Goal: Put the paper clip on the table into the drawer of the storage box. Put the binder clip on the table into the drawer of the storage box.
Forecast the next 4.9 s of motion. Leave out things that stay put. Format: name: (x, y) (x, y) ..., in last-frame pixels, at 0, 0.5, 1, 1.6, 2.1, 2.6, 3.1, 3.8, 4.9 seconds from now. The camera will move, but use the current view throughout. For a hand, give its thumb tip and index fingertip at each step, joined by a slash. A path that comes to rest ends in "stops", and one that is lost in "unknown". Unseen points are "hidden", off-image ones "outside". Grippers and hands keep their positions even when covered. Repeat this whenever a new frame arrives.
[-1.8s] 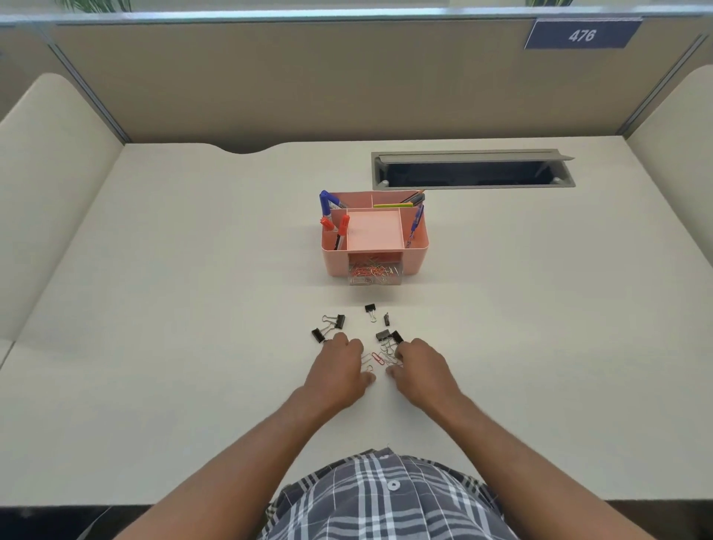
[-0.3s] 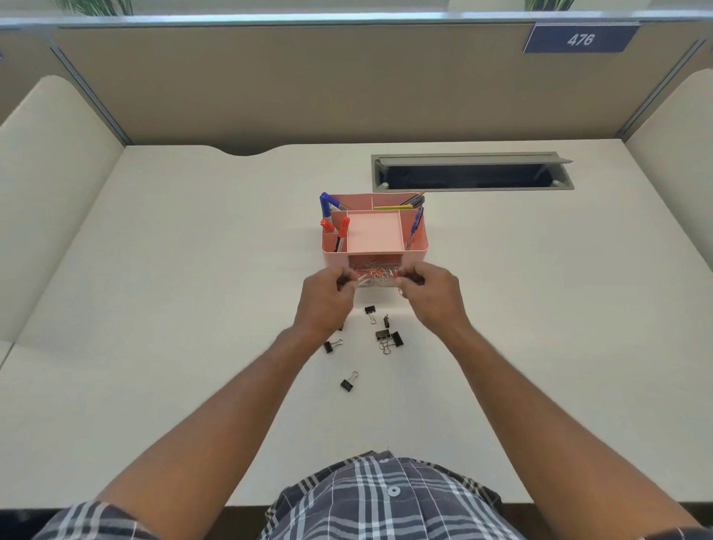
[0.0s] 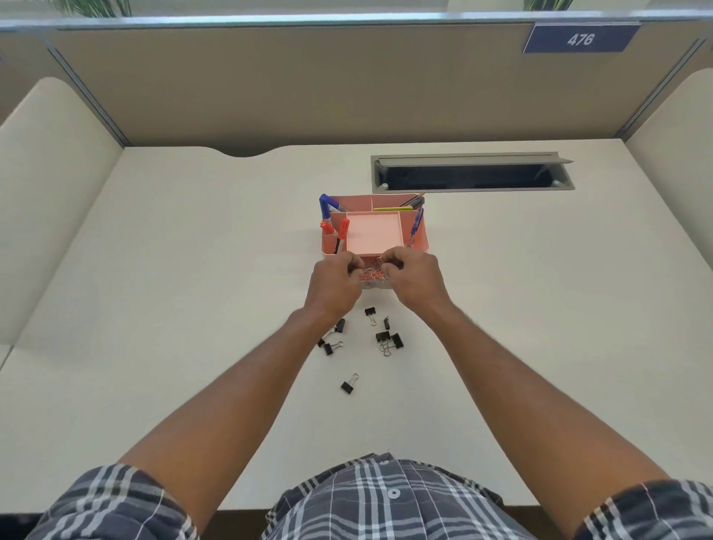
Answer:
upper clear drawer: (375, 277) (375, 277) (375, 277) (375, 277) (375, 277) (375, 277) (375, 277) (373, 263) (374, 262)
black binder clip: (321, 342) (321, 342) (321, 342) (321, 342) (318, 339) (331, 339) (336, 339) (336, 339) hidden
black binder clip: (397, 341) (397, 341) (406, 349) (388, 350) (388, 360) stops
left hand: (356, 270)/(364, 268) (336, 299)/(344, 296) (350, 377)/(359, 365) (350, 353)/(355, 340) (308, 344)/(315, 334) (323, 340)/(329, 334) (344, 296)/(312, 258) (352, 262)/(332, 236) (352, 321)/(341, 301)
right hand: (390, 264)/(381, 263) (405, 296)/(393, 293) (408, 352)/(405, 348) (383, 357)/(381, 339) (403, 326)/(397, 321) (413, 328)/(397, 313) (398, 294)/(423, 255) (393, 262)/(418, 251) (387, 304)/(378, 286)

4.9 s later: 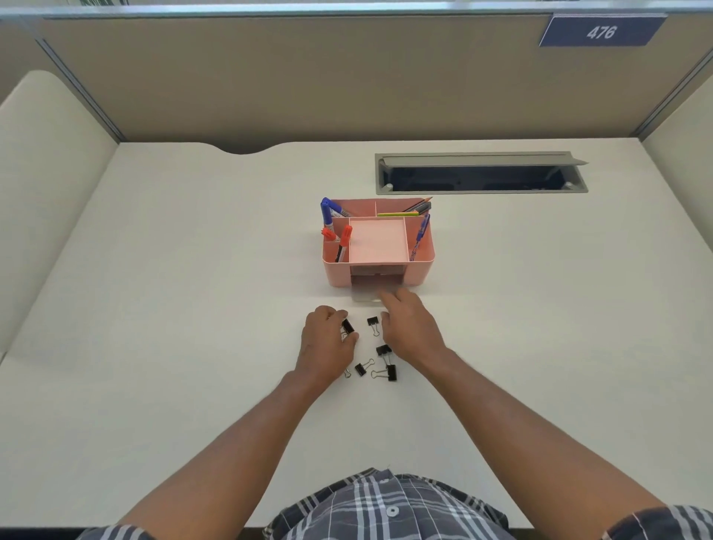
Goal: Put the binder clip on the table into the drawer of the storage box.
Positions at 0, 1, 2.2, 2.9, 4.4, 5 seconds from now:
black binder clip: (348, 327) (346, 330) (375, 293) stops
black binder clip: (373, 322) (371, 323) (386, 300) stops
black binder clip: (390, 334) (390, 334) (390, 334) (392, 333) (385, 290) (385, 290)
black binder clip: hidden hidden hidden (342, 343) (358, 299) (358, 299)
black binder clip: (383, 351) (383, 351) (383, 351) (383, 351) (383, 351) (387, 328)
left hand: (354, 331)/(343, 310) (348, 334)/(345, 328) (339, 311)/(348, 301) (337, 352)/(340, 334) (336, 370)/(346, 344) (347, 343)/(356, 328)
right hand: (391, 314)/(381, 295) (374, 324)/(378, 321) (412, 300)/(406, 304) (404, 339)/(391, 334) (396, 348)/(391, 333) (390, 334)/(385, 321)

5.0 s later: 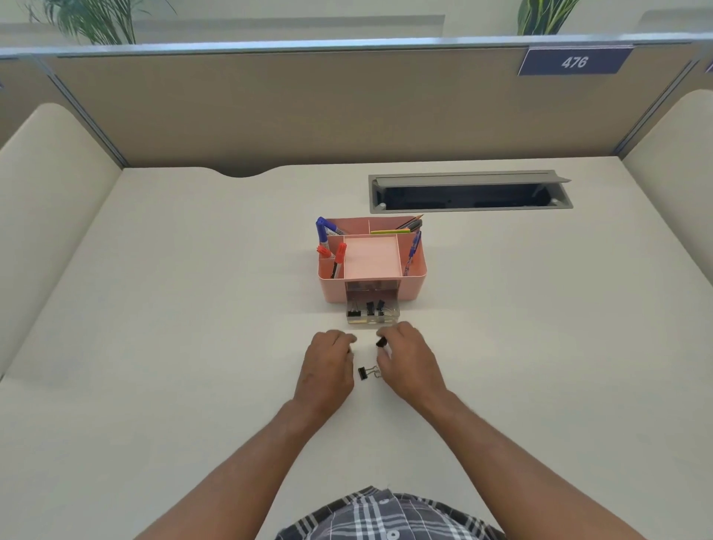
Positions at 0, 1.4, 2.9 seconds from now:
lower clear drawer: (372, 313) (372, 313) (371, 293)
black binder clip: (378, 375) (397, 363) hidden
left hand: (343, 358)/(352, 342) (362, 368)/(359, 364) (355, 299)/(331, 273)
right hand: (385, 348)/(381, 335) (396, 369)/(396, 364) (395, 301)/(414, 282)

